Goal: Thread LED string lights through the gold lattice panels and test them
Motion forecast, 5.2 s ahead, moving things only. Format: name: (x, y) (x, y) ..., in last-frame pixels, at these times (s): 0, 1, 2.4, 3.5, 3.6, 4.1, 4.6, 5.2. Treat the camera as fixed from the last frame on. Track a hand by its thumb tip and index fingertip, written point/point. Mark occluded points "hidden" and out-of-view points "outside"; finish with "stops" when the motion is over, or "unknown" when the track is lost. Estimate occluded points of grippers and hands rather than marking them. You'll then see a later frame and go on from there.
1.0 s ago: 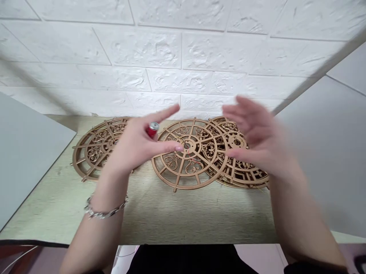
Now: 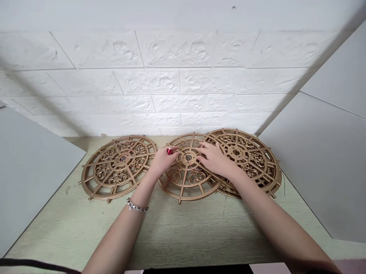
red battery: (170, 151) (144, 133) (171, 134) (184, 151) (185, 152) (176, 144) (180, 144) (185, 145)
thin LED light wires: (186, 149) (176, 140) (190, 138) (190, 151) (190, 151) (192, 147) stops
left hand: (180, 152)/(178, 149) (159, 115)/(156, 102) (189, 136)/(187, 139) (192, 156)/(188, 166) (193, 157)/(190, 166) (192, 151)/(187, 148) (195, 153)/(182, 153) (199, 149)/(190, 148)
right hand: (197, 156)/(194, 151) (196, 146)/(193, 149) (216, 135)/(210, 141) (189, 147)/(187, 147) (190, 147)/(188, 148) (195, 141)/(195, 142) (192, 144)/(193, 146) (192, 146)/(193, 146)

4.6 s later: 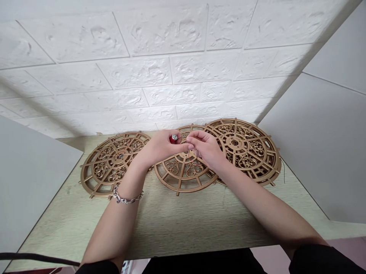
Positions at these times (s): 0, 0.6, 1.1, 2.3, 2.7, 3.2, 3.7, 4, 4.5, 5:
red battery: (174, 139) (179, 140) (178, 139) hidden (160, 142) (166, 143) stops
thin LED light wires: (190, 145) (189, 142) (188, 140) (184, 138) (178, 135) (175, 144) stops
left hand: (190, 147)/(177, 148) (193, 143)/(185, 143) (188, 138)/(184, 139) (177, 135)/(182, 137) (162, 124)/(168, 127) (166, 127)/(170, 127) stops
right hand: (186, 139)/(187, 140) (186, 140)/(187, 141) (185, 139)/(186, 141) (186, 137)/(186, 138) (187, 141)/(187, 143) (173, 166)/(177, 171) (175, 164)/(181, 170) (176, 162)/(180, 167) (178, 159)/(175, 160) (174, 160)/(178, 162)

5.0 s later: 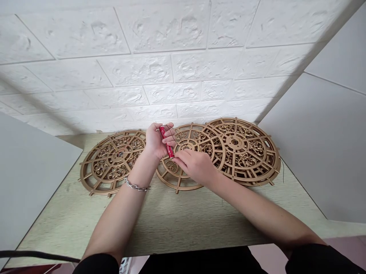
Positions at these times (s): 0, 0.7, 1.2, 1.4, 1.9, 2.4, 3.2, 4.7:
red battery: (167, 142) (169, 143) (160, 141) (151, 141) (156, 143) (160, 145) (163, 143) (168, 148)
thin LED light wires: (176, 142) (178, 142) (178, 140) (177, 135) (177, 139) (180, 135) (181, 133) (187, 135)
left hand: (165, 125)/(169, 125) (164, 127)/(171, 127) (164, 126)/(170, 127) (157, 126)/(163, 126) (163, 129)/(171, 130) (168, 129)/(177, 131) (170, 126)/(181, 126) (178, 129)/(192, 128)
right hand: (174, 158)/(178, 160) (179, 157)/(181, 157) (189, 156)/(194, 154) (200, 140)/(201, 141) (222, 122)/(218, 112) (181, 147)/(177, 143) (184, 138)/(180, 137) (191, 136)/(202, 139)

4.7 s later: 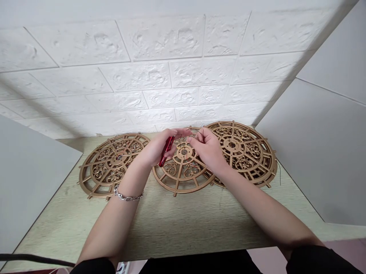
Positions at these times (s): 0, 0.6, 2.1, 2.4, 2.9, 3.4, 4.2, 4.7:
red battery: (166, 151) (169, 155) (168, 156) (169, 147) (167, 145) (173, 152) (175, 152) (177, 153)
left hand: (176, 133)/(190, 132) (181, 138)/(195, 137) (185, 133)/(182, 142) (186, 136)/(183, 142) (187, 138)/(183, 141) (181, 127)/(189, 149) (182, 136)/(183, 150) (188, 139)/(183, 152)
right hand: (189, 139)/(199, 143) (188, 143)/(183, 145) (186, 139)/(185, 139) (186, 138)/(184, 138) (186, 137)/(185, 137) (188, 136)/(187, 138) (186, 140)/(187, 146) (186, 142)/(190, 146)

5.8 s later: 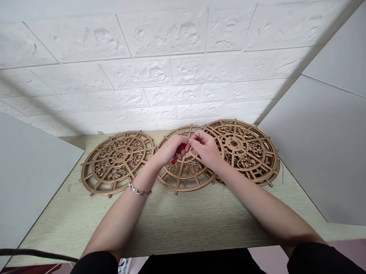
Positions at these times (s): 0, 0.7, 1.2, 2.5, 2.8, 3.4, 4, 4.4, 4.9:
red battery: (178, 152) (153, 140) (156, 144) (166, 146) stops
thin LED light wires: (190, 137) (168, 132) (173, 133) (173, 151) (174, 152) (176, 152) stops
left hand: (188, 140)/(184, 151) (156, 126)/(154, 131) (160, 130)/(158, 134) (165, 133)/(161, 135) (165, 132)/(161, 134) unknown
right hand: (188, 141)/(192, 144) (207, 123)/(213, 113) (185, 131)/(192, 141) (171, 162)/(175, 163) (173, 159)/(178, 161) (176, 156)/(178, 159) (178, 155)/(180, 159) stops

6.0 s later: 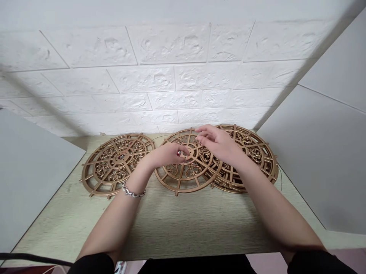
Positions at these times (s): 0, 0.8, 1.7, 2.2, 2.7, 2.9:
red battery: (179, 153) (177, 143) (170, 158) (170, 160) (175, 162) (170, 160)
thin LED light wires: (191, 146) (192, 144) (184, 150) (182, 151) stops
left hand: (185, 160)/(190, 158) (187, 144)/(185, 147) (187, 146)/(185, 147) (186, 144)/(181, 146) (188, 148)/(186, 151) (185, 145)/(182, 148)
right hand: (199, 137)/(195, 131) (197, 144)/(201, 150) (184, 152)/(184, 156) (182, 156)/(182, 154) (184, 154)/(184, 158) (184, 154)/(184, 159)

